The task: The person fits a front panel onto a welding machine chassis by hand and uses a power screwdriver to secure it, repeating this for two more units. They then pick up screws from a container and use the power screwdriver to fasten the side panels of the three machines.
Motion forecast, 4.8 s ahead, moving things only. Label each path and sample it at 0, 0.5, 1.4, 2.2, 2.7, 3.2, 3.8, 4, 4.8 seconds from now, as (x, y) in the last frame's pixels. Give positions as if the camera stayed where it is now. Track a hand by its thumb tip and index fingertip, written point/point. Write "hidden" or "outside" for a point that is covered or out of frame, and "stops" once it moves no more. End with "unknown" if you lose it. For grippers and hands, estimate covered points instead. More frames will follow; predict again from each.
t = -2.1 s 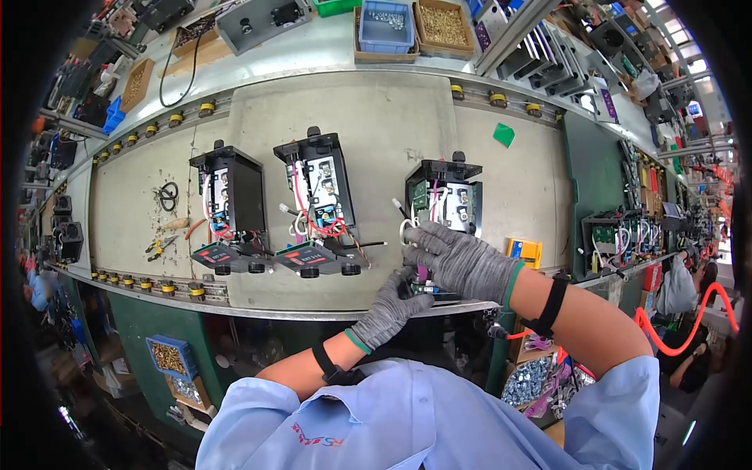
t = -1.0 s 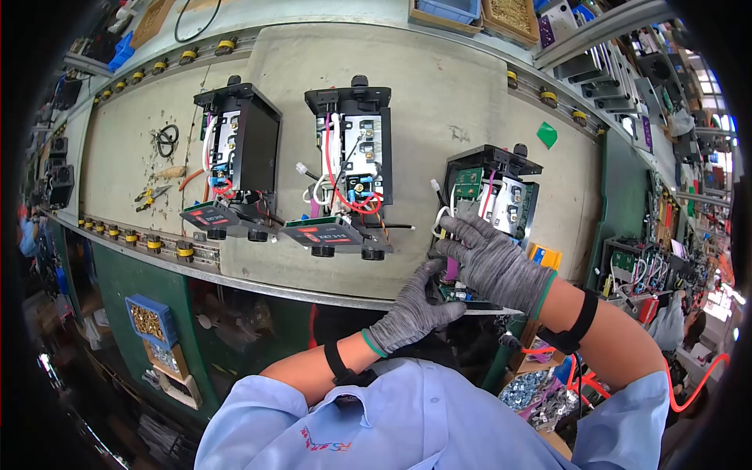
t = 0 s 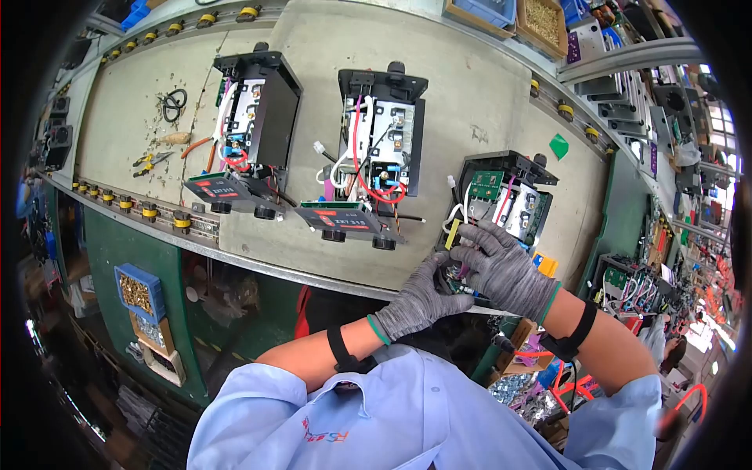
black front panel with knobs and circuit board: (463, 288) (479, 288) (480, 290) (426, 281) (423, 281) (428, 282) (428, 285) (427, 285) (433, 275)
left hand: (470, 302)/(451, 257) (478, 289)/(460, 256) (469, 278)/(458, 256) (416, 265)/(403, 240) (409, 262)/(399, 244) (409, 261)/(403, 243) (411, 261)/(406, 245) (412, 261)/(408, 248) (296, 254)/(302, 250)
right hand: (474, 279)/(453, 259) (597, 216)/(597, 208) (490, 289)/(497, 287) (463, 260)/(461, 254) (456, 289)/(451, 292) (460, 282)/(448, 287) (442, 310)/(456, 294) (436, 309)/(452, 291) (466, 324)/(469, 317)

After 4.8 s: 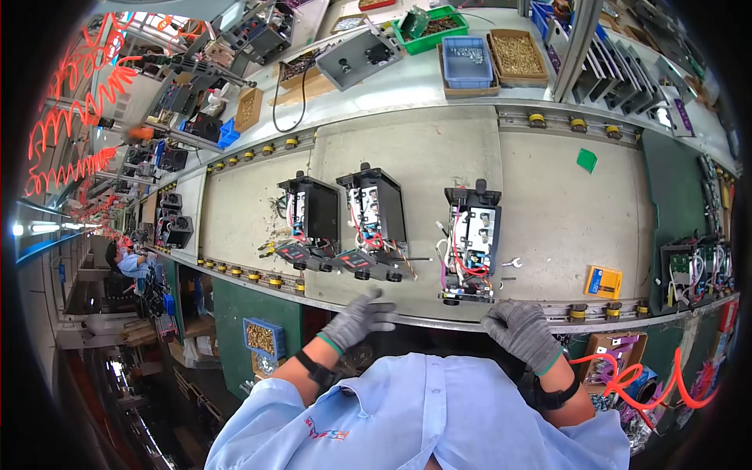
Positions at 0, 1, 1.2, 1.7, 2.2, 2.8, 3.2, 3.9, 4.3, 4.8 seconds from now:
black front panel with knobs and circuit board: (368, 262) (355, 263) (359, 263) (344, 262) (322, 259) (322, 262) (324, 259) (320, 255) (314, 257) (342, 265)
left hand: (370, 286)/(383, 292) (350, 262)/(358, 261) (349, 261)/(360, 260) (347, 260)/(360, 258) (336, 262)/(334, 251) (338, 250)/(341, 256) (341, 247)/(345, 249) (337, 243)/(343, 243) (327, 249)/(334, 249) (345, 269)/(359, 267)
right hand: (485, 323)/(493, 320) (396, 270)/(391, 256) (395, 278)/(397, 262) (356, 271)/(364, 258) (340, 258)/(349, 250) (344, 264)/(353, 249) (346, 260)/(347, 239) (343, 252)/(346, 244) (338, 248)/(341, 244) (348, 251)/(347, 249)

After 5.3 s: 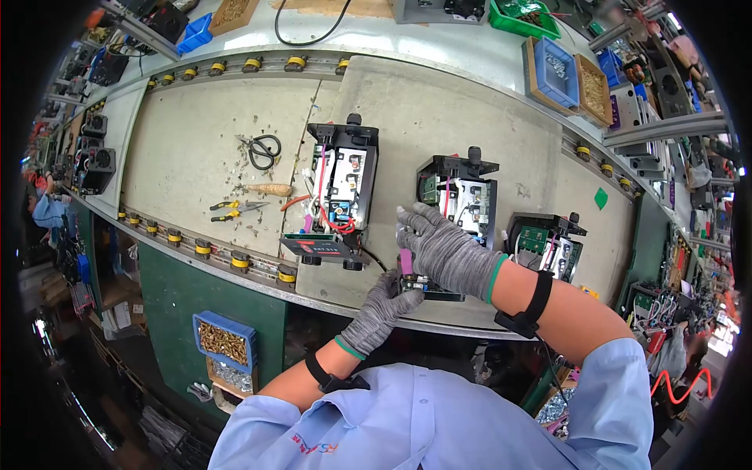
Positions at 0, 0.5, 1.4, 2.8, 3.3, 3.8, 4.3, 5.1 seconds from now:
right hand: (426, 263)/(404, 237) (420, 268)/(396, 241) (492, 267)/(491, 250) (485, 280)/(476, 282) (490, 273)/(478, 274) (487, 275)/(477, 279) (470, 272)/(464, 277) (466, 275)/(464, 271)

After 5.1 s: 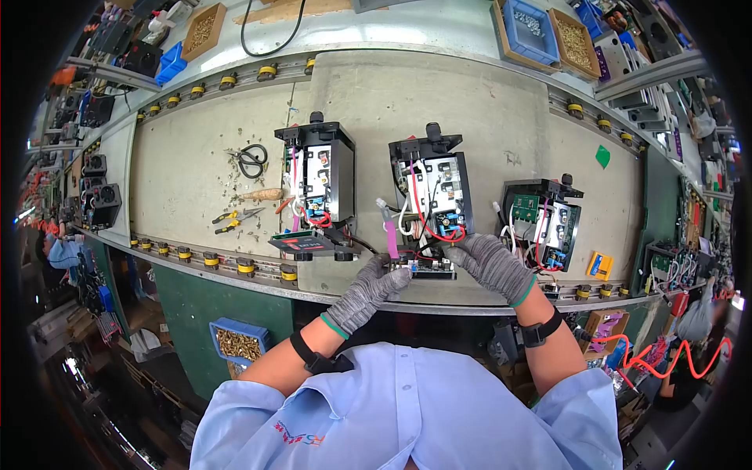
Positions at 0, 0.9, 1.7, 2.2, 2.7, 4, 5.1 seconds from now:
black front panel with knobs and circuit board: (427, 269) (426, 268) (462, 260) stops
open black welding machine chassis: (431, 188) (431, 188) (467, 189) stops
left hand: (407, 270)/(401, 255) (405, 263)/(402, 254) (446, 264)/(442, 259) (275, 272)/(299, 273) (273, 262)/(287, 259) (316, 239)/(315, 245) (286, 226)/(304, 238)
right hand: (451, 254)/(451, 249) (453, 287)/(465, 264) (492, 170)/(506, 170) (373, 302)/(373, 286) (375, 263)/(382, 253) (331, 252)/(332, 237) (333, 243)/(335, 235)

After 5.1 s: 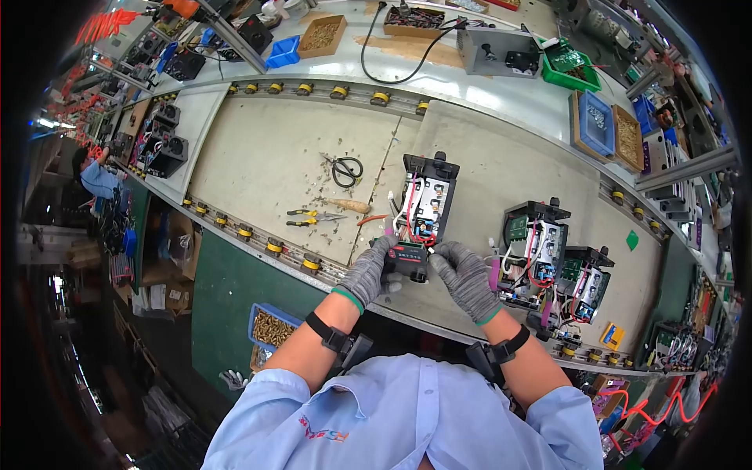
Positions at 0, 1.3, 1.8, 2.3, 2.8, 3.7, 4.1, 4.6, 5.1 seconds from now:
black front panel with knobs and circuit board: (408, 258) (396, 268) (395, 269) (395, 270) (396, 271) (396, 271) (397, 266) stops
left hand: (396, 235)/(399, 251) (389, 266)/(382, 247) (389, 268)/(380, 246) (389, 268)/(381, 247) (389, 270)/(379, 247) (389, 269)/(380, 248) (386, 267)/(384, 253) (391, 255)/(395, 254) (392, 256)/(390, 249)
right hand: (436, 258)/(437, 253) (402, 246)/(397, 217) (391, 246)/(380, 230) (389, 247)/(377, 239) (390, 250)/(389, 244) (390, 251)/(391, 241) (386, 253)/(381, 234) (457, 296)/(457, 287) (423, 275)/(431, 277)

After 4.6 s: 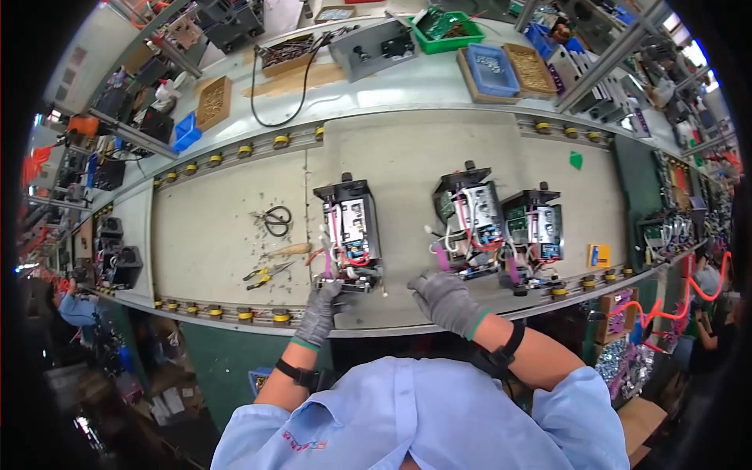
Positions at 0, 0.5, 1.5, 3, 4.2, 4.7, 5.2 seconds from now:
left hand: (336, 282)/(342, 279) (337, 283)/(336, 276) (337, 284)/(337, 276) (334, 285)/(340, 276) (336, 281)/(344, 279) (319, 274)/(328, 279) (324, 253)/(325, 259)
right hand: (409, 294)/(406, 286) (379, 286)/(389, 284) (381, 294)/(388, 302) (366, 275)/(375, 281) (371, 292)/(378, 282) (369, 289)/(363, 273) (366, 288)/(360, 282)

